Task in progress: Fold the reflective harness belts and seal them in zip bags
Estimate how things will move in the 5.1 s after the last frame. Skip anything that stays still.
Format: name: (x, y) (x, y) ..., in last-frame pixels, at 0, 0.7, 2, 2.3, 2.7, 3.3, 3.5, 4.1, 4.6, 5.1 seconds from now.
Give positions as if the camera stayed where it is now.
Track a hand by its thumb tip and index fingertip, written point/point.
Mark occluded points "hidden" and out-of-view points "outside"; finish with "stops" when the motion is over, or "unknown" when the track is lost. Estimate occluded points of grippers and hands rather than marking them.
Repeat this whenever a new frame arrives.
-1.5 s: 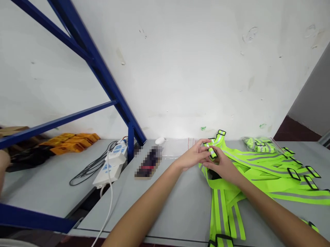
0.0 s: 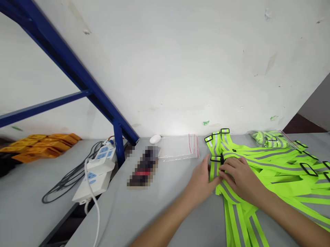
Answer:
neon green reflective harness belt: (237, 184) (246, 177) (251, 189) (248, 188) (246, 183) (249, 185) (245, 184) (239, 181) (234, 175) (236, 171)
left hand: (221, 177)/(211, 155) (218, 162)/(212, 153) (237, 175)/(235, 163) (235, 169)/(230, 159) (234, 169)/(229, 163) (233, 170)/(230, 165) (232, 168)/(225, 167) (223, 160)/(222, 156) (219, 157)/(224, 159) (213, 159)/(217, 160)
right hand: (222, 171)/(220, 173) (224, 188)/(221, 179) (225, 144)/(234, 157) (225, 139)/(223, 134) (230, 135)/(225, 121) (233, 128)/(234, 125) (226, 120)/(229, 120) (215, 141)/(213, 137) (217, 192)/(207, 173) (224, 187)/(210, 175)

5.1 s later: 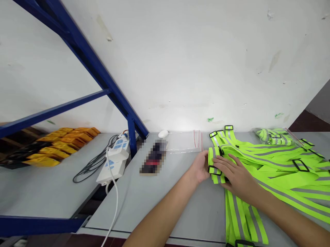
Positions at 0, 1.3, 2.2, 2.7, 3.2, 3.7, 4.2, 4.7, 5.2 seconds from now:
neon green reflective harness belt: (236, 163) (233, 170) (230, 161) (231, 159) (233, 166) (243, 168) (240, 162) (243, 161) (242, 161)
left hand: (215, 152)/(218, 153) (216, 154)/(222, 150) (215, 148)/(218, 153) (221, 150)/(218, 146) (219, 150)/(219, 142) (221, 158)/(222, 147) (210, 140)/(209, 134) (212, 142)/(210, 139) (215, 145)/(211, 143)
right hand: (224, 178)/(212, 166) (230, 155)/(231, 161) (225, 177)/(220, 182) (219, 175)/(217, 176) (232, 160)/(237, 142) (237, 162)/(227, 153) (257, 154)/(259, 154) (292, 150)/(308, 149) (285, 153)/(287, 150)

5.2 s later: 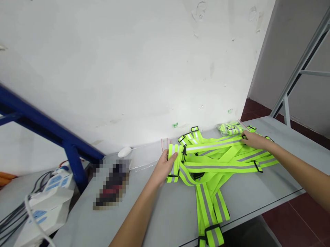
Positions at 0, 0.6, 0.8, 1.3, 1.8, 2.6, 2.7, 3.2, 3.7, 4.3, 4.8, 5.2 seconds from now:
neon green reflective harness belt: (209, 158) (213, 156) (214, 155) (211, 158) (212, 155) (206, 161) (205, 161) (199, 161) (199, 161) (204, 166) (199, 169) (200, 168)
left hand: (179, 151)/(178, 149) (184, 161)/(180, 152) (185, 162)/(181, 153) (187, 158)/(180, 151) (184, 154)/(177, 150) (179, 152)/(180, 153) (175, 152)/(177, 154) (182, 153)/(183, 154) (188, 158)/(187, 154) (191, 159)/(190, 152) (182, 160)/(172, 147) (191, 168)/(171, 146)
right hand: (240, 140)/(241, 138) (242, 119)/(242, 122) (242, 117)/(242, 118) (237, 147)/(238, 144) (253, 152)/(255, 152) (187, 165)/(192, 167) (186, 167)/(190, 167) (184, 174)/(190, 169) (190, 163)/(190, 162) (197, 164)/(203, 160) (177, 157)/(186, 160) (173, 157)/(183, 155)

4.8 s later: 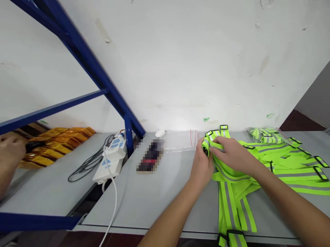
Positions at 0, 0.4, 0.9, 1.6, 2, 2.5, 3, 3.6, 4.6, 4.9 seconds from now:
neon green reflective harness belt: (229, 166) (231, 165) (229, 166) (229, 166) (234, 164) (230, 163) (232, 157) (231, 153) (229, 166) (229, 166)
left hand: (212, 153)/(204, 138) (220, 163)/(204, 137) (223, 155)/(219, 144) (213, 150)/(213, 145) (216, 151)/(215, 147) (213, 150)/(212, 146) (210, 146)/(208, 142) (206, 143)/(202, 139) (218, 156)/(213, 148) (218, 159)/(214, 146)
right hand: (211, 148)/(219, 154) (206, 148)/(214, 149) (214, 147)/(216, 147) (246, 164)/(238, 148) (264, 156)/(256, 145) (257, 145)/(252, 142) (275, 132)/(264, 123) (272, 134)/(261, 132) (223, 145)/(222, 146) (225, 147)/(228, 149)

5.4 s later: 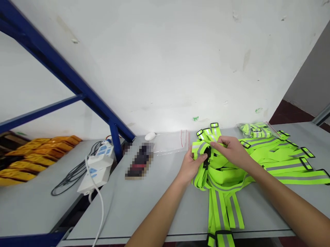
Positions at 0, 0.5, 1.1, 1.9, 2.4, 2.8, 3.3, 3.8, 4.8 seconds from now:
neon green reflective harness belt: (219, 166) (217, 171) (217, 169) (219, 171) (221, 177) (222, 178) (221, 165) (224, 159) (227, 155)
left hand: (207, 154)/(203, 144) (208, 154)/(209, 153) (213, 165)/(204, 141) (207, 156)/(200, 143) (210, 161)/(211, 143) (209, 160)/(220, 152) (201, 157)/(196, 134) (215, 150)/(214, 137) (217, 147)/(207, 142)
right hand: (211, 142)/(221, 150) (204, 157)/(214, 164) (210, 155)/(209, 148) (209, 167)/(220, 167) (209, 164)/(218, 166) (214, 150)/(209, 153) (220, 146)/(214, 149) (229, 137)/(220, 138) (233, 132)/(225, 133)

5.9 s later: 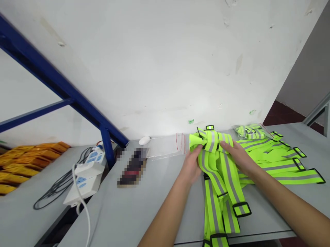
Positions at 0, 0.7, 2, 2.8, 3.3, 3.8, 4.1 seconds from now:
neon green reflective harness belt: (218, 159) (221, 161) (216, 173) (231, 162) (234, 166) (231, 163) (233, 163)
left hand: (203, 142)/(205, 136) (215, 156)/(212, 143) (200, 155)/(203, 145) (190, 155)/(193, 157) (206, 174)/(204, 161) (191, 175)/(193, 157) (231, 144)/(229, 134)
right hand: (220, 143)/(218, 138) (228, 140)/(227, 135) (223, 163)/(219, 141) (244, 133)/(247, 125) (246, 134)/(257, 121) (244, 139)/(242, 134) (243, 144)/(238, 133)

